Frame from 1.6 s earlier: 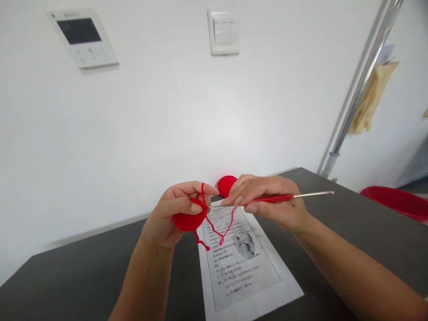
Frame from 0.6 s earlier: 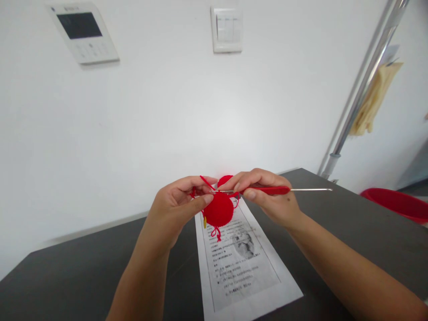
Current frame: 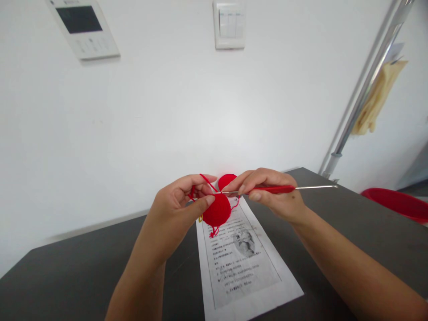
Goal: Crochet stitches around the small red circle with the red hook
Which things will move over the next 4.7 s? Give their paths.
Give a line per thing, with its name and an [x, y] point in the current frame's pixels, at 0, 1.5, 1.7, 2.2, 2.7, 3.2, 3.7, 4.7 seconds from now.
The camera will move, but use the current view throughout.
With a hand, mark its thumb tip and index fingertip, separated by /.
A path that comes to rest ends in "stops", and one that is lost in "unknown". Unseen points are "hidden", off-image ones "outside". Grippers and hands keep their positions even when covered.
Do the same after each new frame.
red-handled crochet hook: [276, 189] [266, 214] [265, 214] [257, 219] [269, 195] [270, 177] [271, 201] [255, 217]
small red crocheted circle: [217, 210] [217, 199] [218, 199] [226, 195] [210, 190] [217, 199] [211, 201] [212, 205]
left hand: [214, 194]/[216, 185] [218, 187]/[214, 175] [223, 188]/[215, 173] [231, 184]/[221, 168] [209, 183]/[210, 169] [219, 190]/[218, 180] [217, 187]/[219, 185] [224, 197]/[226, 180]
right hand: [246, 197]/[240, 196] [230, 205]/[221, 200] [229, 205]/[221, 201] [229, 200]/[225, 199] [233, 190]/[225, 191] [245, 181]/[241, 184] [233, 200]/[224, 199] [220, 209]/[217, 204]

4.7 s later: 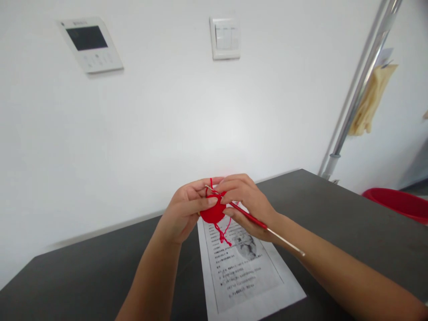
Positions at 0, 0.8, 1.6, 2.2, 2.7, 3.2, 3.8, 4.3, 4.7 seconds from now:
red-handled crochet hook: [253, 219] [270, 208] [269, 219] [277, 206] [277, 212] [277, 194] [285, 206] [265, 218] [249, 221]
small red crocheted circle: [213, 209] [191, 209] [215, 214] [219, 208] [221, 211] [217, 211] [217, 210] [223, 203] [222, 194]
left hand: [224, 201]/[225, 184] [204, 200]/[215, 184] [230, 207]/[227, 187] [221, 195]/[219, 184] [224, 199]/[222, 187] [219, 197]/[221, 186] [217, 197]/[220, 185] [224, 192]/[217, 176] [224, 189]/[218, 172]
right hand: [221, 212]/[217, 208] [238, 211]/[230, 210] [232, 216]/[229, 215] [239, 205]/[237, 204] [238, 208]/[234, 209] [245, 203]/[242, 203] [241, 205]/[239, 210] [230, 204]/[224, 200] [226, 199]/[221, 201]

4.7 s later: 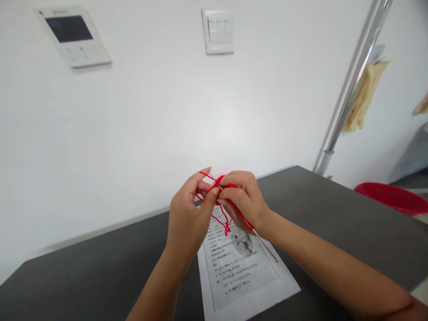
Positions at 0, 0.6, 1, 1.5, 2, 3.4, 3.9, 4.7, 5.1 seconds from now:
red-handled crochet hook: [243, 220] [260, 191] [260, 202] [265, 192] [257, 183] [265, 190] [256, 206] [260, 208] [267, 196]
small red crocheted circle: [217, 193] [210, 194] [210, 194] [216, 208] [199, 195] [212, 204] [211, 203] [202, 211] [190, 213]
left hand: [218, 188]/[213, 170] [208, 188]/[214, 180] [209, 189]/[216, 187] [219, 203]/[216, 194] [213, 193]/[214, 185] [221, 190]/[217, 174] [214, 190]/[211, 170] [217, 200]/[224, 184] [205, 203]/[213, 182]
right hand: [220, 198]/[215, 201] [228, 190]/[226, 195] [231, 196]/[228, 203] [233, 200]/[229, 200] [227, 186]/[225, 188] [230, 194]/[225, 193] [219, 200]/[216, 202] [221, 209]/[217, 208] [228, 201]/[225, 202]

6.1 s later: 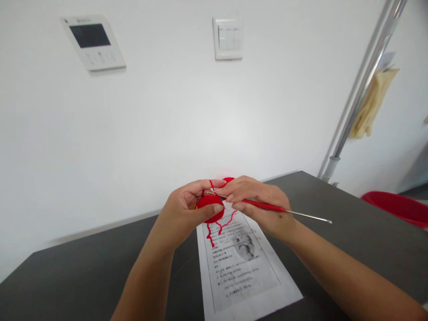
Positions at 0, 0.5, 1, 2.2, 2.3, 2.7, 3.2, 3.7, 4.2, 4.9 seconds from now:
red-handled crochet hook: [269, 207] [268, 189] [270, 188] [298, 211] [297, 215] [287, 227] [267, 225] [257, 217] [271, 194] [269, 206]
small red crocheted circle: [210, 209] [217, 208] [215, 210] [221, 207] [220, 206] [220, 203] [223, 203] [221, 195] [216, 195] [218, 209]
left hand: [229, 209]/[226, 185] [220, 202]/[224, 186] [220, 201]/[220, 191] [220, 197]/[227, 196] [219, 197]/[226, 195] [220, 196]/[229, 192] [223, 194]/[223, 177] [220, 187]/[217, 172] [215, 189]/[220, 188] [222, 203]/[219, 201]
right hand: [230, 206]/[225, 204] [241, 192]/[238, 190] [244, 195]/[241, 193] [249, 205]/[243, 216] [247, 206]/[241, 217] [239, 211]/[233, 214] [229, 203]/[226, 198] [228, 198]/[224, 197] [237, 193]/[235, 198] [231, 207]/[226, 208]

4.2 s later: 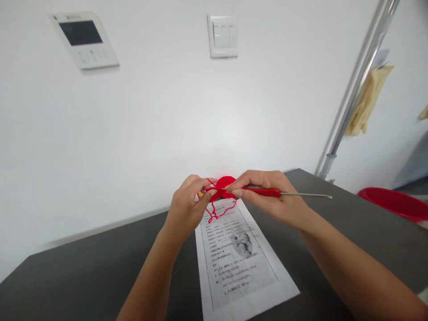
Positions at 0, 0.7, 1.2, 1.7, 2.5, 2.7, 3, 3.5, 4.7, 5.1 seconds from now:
red-handled crochet hook: [267, 193] [264, 204] [265, 197] [250, 213] [259, 207] [263, 198] [265, 195] [269, 202] [269, 193] [270, 188]
small red crocheted circle: [213, 194] [215, 208] [213, 206] [215, 201] [206, 211] [192, 208] [192, 211] [191, 212] [210, 207] [211, 209]
left hand: [212, 188]/[218, 187] [219, 202]/[215, 201] [222, 196]/[222, 177] [222, 192]/[215, 171] [218, 201]/[226, 185] [206, 199]/[218, 180] [204, 205]/[219, 189] [203, 207]/[218, 195] [215, 196]/[215, 187] [215, 197]/[216, 192]
right hand: [234, 191]/[231, 197] [228, 206]/[222, 207] [230, 199]/[226, 199] [221, 200]/[217, 201] [222, 208]/[220, 206] [229, 202]/[226, 199] [233, 203]/[232, 200] [236, 214]/[233, 212] [235, 197]/[235, 195] [242, 194]/[240, 193]

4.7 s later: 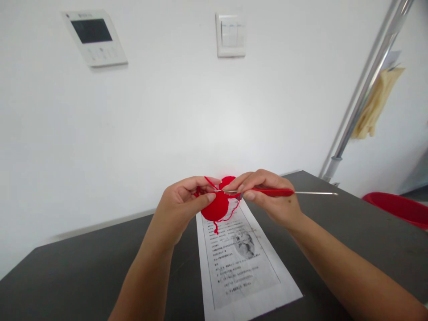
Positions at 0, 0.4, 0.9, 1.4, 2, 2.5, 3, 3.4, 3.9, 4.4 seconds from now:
red-handled crochet hook: [276, 193] [277, 188] [288, 197] [279, 216] [257, 220] [265, 193] [270, 204] [265, 192] [268, 201] [256, 208]
small red crocheted circle: [215, 206] [215, 208] [216, 207] [220, 206] [227, 197] [214, 192] [216, 196] [219, 205] [216, 204] [217, 198]
left hand: [220, 195]/[220, 185] [220, 195]/[221, 190] [219, 195]/[221, 190] [219, 196]/[226, 191] [231, 187]/[225, 176] [213, 185]/[214, 175] [216, 189]/[219, 187] [225, 199]/[224, 188] [223, 196]/[223, 182] [221, 187]/[216, 169]
right hand: [241, 196]/[240, 194] [247, 193]/[246, 192] [245, 200]/[244, 205] [235, 206]/[231, 212] [230, 201]/[227, 199] [232, 188]/[229, 191] [238, 197]/[235, 203] [233, 198]/[232, 197] [231, 201]/[226, 201] [224, 196]/[222, 197]

